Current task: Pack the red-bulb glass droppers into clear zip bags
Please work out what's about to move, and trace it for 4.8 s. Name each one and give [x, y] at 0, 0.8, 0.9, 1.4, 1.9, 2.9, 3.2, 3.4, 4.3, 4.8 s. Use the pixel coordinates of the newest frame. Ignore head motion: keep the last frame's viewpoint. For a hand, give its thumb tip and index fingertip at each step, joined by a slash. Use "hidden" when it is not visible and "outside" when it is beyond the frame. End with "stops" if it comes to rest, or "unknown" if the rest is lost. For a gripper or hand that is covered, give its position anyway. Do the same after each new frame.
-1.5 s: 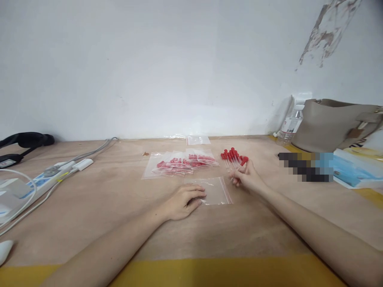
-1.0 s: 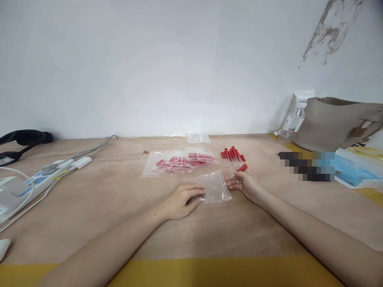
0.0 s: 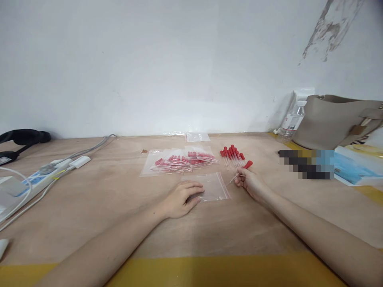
red-bulb glass dropper: [242, 171] [224, 177] [222, 180] [216, 185] [213, 187] [212, 190] stops
red-bulb glass dropper: hidden hidden hidden hidden hidden [236, 155] [237, 153] [243, 154] [213, 186] [213, 187]
left hand: [200, 198]/[208, 191] [201, 198]/[207, 185] [201, 199]/[207, 185] [198, 192]/[207, 185] [200, 195]/[204, 184] [198, 194]/[205, 187] [198, 195]/[204, 187] [198, 194]/[204, 185] [199, 194]/[203, 181] [198, 194]/[197, 192]
right hand: [236, 169]/[240, 170] [228, 176]/[230, 173] [226, 179]/[229, 175] [219, 188]/[223, 183] [220, 188]/[221, 186] [231, 149]/[235, 151] [235, 143]/[236, 148] [243, 142]/[245, 142] [224, 183]/[223, 185] [233, 149]/[235, 147]

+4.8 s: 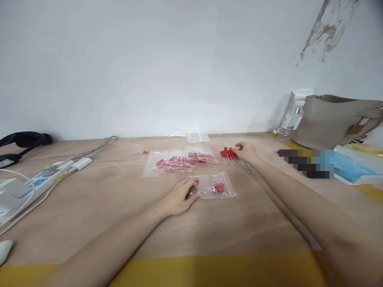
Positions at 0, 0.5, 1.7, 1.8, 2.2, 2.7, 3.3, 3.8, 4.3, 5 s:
red-bulb glass dropper: hidden [242, 156] [236, 177] [233, 175] [219, 183] [211, 186] [211, 186] [211, 186] hidden hidden
red-bulb glass dropper: hidden hidden hidden hidden hidden [247, 165] [253, 170] [243, 172] [224, 178] [212, 181]
left hand: [199, 194]/[198, 192] [199, 196]/[203, 189] [200, 196]/[205, 187] [200, 196]/[205, 185] [200, 195]/[204, 181] [200, 196]/[204, 185] [199, 196]/[204, 185] [200, 196]/[205, 185] [200, 196]/[204, 181] [199, 195]/[205, 181]
right hand: [233, 149]/[235, 147] [241, 147]/[239, 149] [243, 166]/[244, 170] [240, 169]/[241, 170] [227, 182]/[229, 179] [241, 162]/[243, 161] [241, 156]/[247, 160] [252, 157]/[251, 161] [232, 175]/[234, 172] [215, 179]/[219, 179]

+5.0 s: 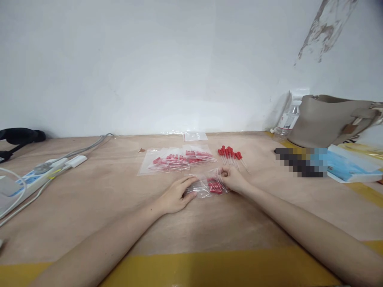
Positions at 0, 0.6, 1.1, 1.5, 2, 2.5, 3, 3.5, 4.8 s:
clear zip bag: [208, 185] [209, 183] [209, 183] [210, 182] [210, 182] [211, 183] [210, 186] [210, 184] [248, 159]
red-bulb glass dropper: hidden hidden hidden [239, 165] [220, 175] [207, 177] hidden hidden hidden
left hand: [196, 193]/[202, 179] [196, 194]/[200, 184] [197, 194]/[201, 182] [196, 193]/[201, 182] [197, 193]/[201, 181] [196, 193]/[204, 185] [195, 192]/[205, 185] [195, 192]/[205, 185] [153, 163]/[152, 157]
right hand: [212, 177]/[215, 178] [241, 159]/[244, 160] unknown

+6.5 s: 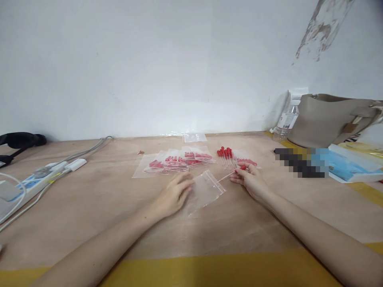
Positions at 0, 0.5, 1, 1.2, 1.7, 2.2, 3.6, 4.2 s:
red-bulb glass dropper: [233, 172] [231, 173] [215, 183] [214, 188] [209, 192] stops
red-bulb glass dropper: hidden hidden hidden hidden hidden [233, 156] [209, 184] [206, 188]
left hand: [190, 189]/[197, 183] [198, 203]/[204, 187] [196, 202]/[203, 184] [196, 202]/[205, 185] [195, 198]/[202, 188] [194, 198]/[201, 188] [195, 198]/[200, 183] [196, 199]/[201, 186]
right hand: [235, 168]/[240, 164] [234, 167]/[238, 163] [224, 180]/[222, 177] [223, 185]/[220, 184] [219, 188]/[215, 186] [229, 149]/[230, 148] [219, 177]/[220, 179] [228, 155]/[231, 159]

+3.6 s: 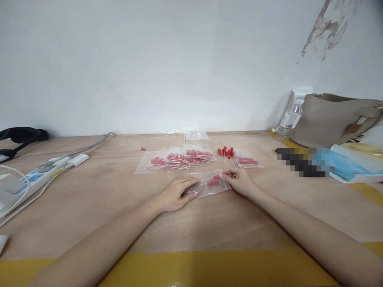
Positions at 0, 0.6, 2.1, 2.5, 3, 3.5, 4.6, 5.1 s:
red-bulb glass dropper: hidden [236, 158] [223, 177] [212, 183] [207, 184] [207, 184] hidden hidden
red-bulb glass dropper: hidden hidden hidden hidden hidden [224, 156] [232, 173] [213, 182]
left hand: [196, 194]/[202, 180] [197, 196]/[202, 183] [197, 195]/[203, 182] [196, 196]/[200, 176] [196, 196]/[195, 187] [196, 197]/[196, 189] [196, 195]/[200, 181] [196, 195]/[201, 180]
right hand: [221, 175]/[221, 177] [230, 154]/[232, 158] [230, 171]/[231, 170] [220, 180]/[224, 181] [226, 158]/[229, 157] [218, 152]/[224, 146] [232, 169]/[237, 168] [220, 180]/[223, 180]

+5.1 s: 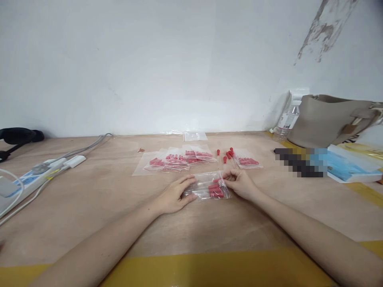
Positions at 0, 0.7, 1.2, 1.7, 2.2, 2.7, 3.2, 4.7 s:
clear zip bag: [209, 186] [209, 186] [209, 186] [209, 186] [208, 185] [208, 185] [212, 181] [247, 160]
clear zip bag: [143, 163] [143, 163] [143, 163] [143, 163] [143, 163] [143, 163] [143, 163] [171, 193]
red-bulb glass dropper: [225, 163] [222, 163] [234, 166] [219, 177] [206, 179] hidden hidden hidden
left hand: [195, 196]/[200, 181] [195, 197]/[199, 183] [195, 196]/[199, 183] [195, 195]/[200, 179] [195, 195]/[200, 179] [194, 194]/[199, 180] [194, 190]/[198, 177] [175, 208]/[176, 203]
right hand: [220, 181]/[222, 180] [221, 160]/[224, 155] [236, 164]/[241, 158] [222, 179]/[226, 175] [216, 178]/[210, 176] [221, 192]/[218, 180] [219, 172]/[217, 174] [216, 156]/[219, 156]

